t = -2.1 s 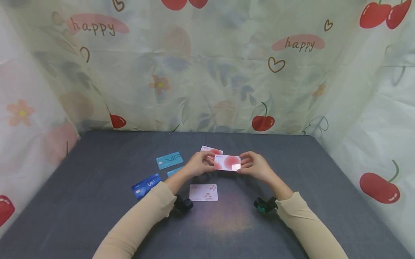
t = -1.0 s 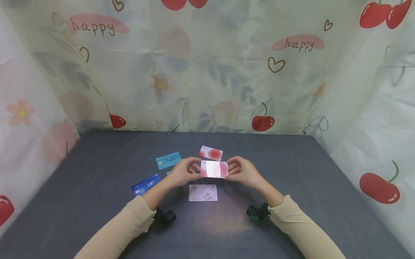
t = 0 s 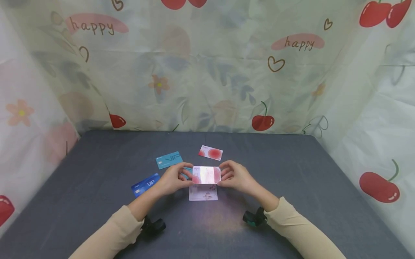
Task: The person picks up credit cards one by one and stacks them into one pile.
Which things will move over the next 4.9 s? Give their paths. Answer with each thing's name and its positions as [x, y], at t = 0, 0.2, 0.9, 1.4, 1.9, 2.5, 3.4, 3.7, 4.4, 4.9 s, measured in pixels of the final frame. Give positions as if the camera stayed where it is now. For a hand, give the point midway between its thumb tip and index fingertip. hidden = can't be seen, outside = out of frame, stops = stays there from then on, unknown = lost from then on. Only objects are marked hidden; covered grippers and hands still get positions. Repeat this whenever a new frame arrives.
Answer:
pink card with red circle: [207, 175] [206, 177] [203, 182] [203, 185] [202, 186] [202, 188] [203, 190] stops
left hand: [194, 173] [193, 174] [191, 179] [191, 182] [190, 184] [191, 186] [191, 188] stops
right hand: [219, 174] [218, 176] [216, 180] [215, 183] [215, 185] [215, 186] [215, 188] stops

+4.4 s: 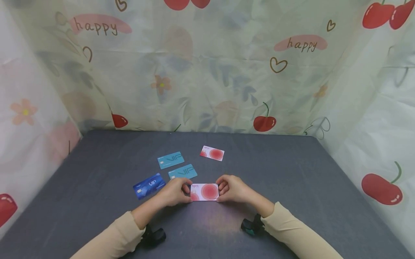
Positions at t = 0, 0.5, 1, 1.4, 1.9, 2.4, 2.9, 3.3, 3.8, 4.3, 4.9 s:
left hand: [193, 190] [194, 190] [194, 190] [194, 190] [193, 189] [193, 181] [196, 168] [199, 159] [201, 154] [203, 153] [204, 153]
right hand: [216, 190] [217, 190] [216, 191] [216, 190] [216, 190] [216, 184] [220, 172] [223, 164] [222, 159] stops

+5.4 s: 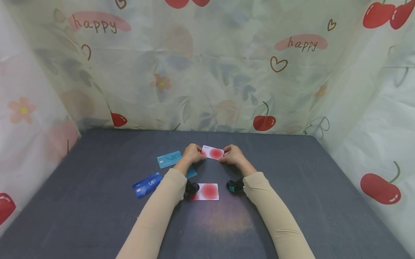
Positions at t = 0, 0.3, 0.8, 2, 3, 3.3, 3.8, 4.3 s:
pink card with red circle: [213, 153] [213, 153] [213, 152] [213, 153] [210, 157] [210, 158] [208, 159] [207, 161]
left hand: [204, 153] [206, 153] [204, 152] [203, 151] [200, 155] [199, 156] [197, 158] [196, 160]

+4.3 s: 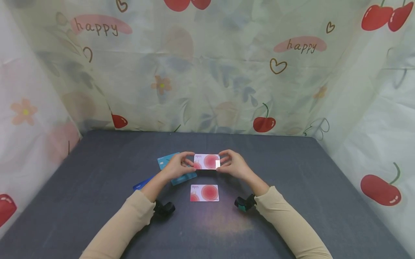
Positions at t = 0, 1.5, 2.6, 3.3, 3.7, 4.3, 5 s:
pink card with red circle: [207, 162] [206, 167] [205, 175] [205, 179] [205, 182] [205, 186] [204, 189]
left hand: [196, 161] [194, 167] [192, 174] [192, 177] [192, 180] [192, 184] [192, 187]
right hand: [218, 161] [217, 167] [217, 173] [217, 178] [218, 181] [218, 185] [217, 188]

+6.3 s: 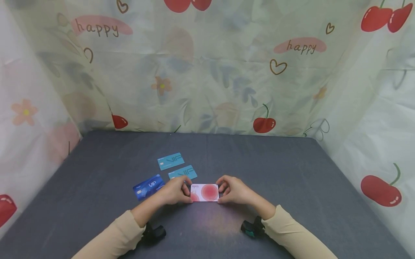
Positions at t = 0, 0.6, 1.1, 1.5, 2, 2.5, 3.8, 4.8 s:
left hand: [193, 190] [193, 191] [193, 191] [193, 191] [193, 191] [192, 189] [173, 177] [174, 177]
right hand: [217, 191] [217, 191] [217, 192] [217, 192] [217, 192] [217, 187] [199, 168] [194, 169]

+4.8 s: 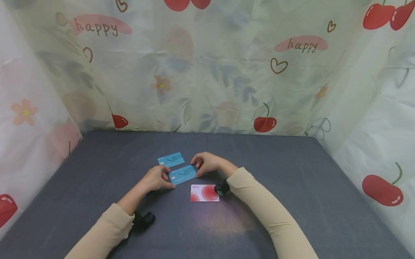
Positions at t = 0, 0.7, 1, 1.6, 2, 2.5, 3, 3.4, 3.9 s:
light blue VIP card: [183, 174] [183, 175] [183, 175] [183, 175] [184, 173] [186, 169] [189, 167] [191, 168] [194, 167]
left hand: [174, 177] [174, 177] [174, 177] [175, 176] [176, 174] [178, 169] [179, 167] stops
right hand: [195, 169] [194, 169] [194, 169] [195, 169] [195, 169] [199, 165] [201, 164] [203, 164] [206, 164]

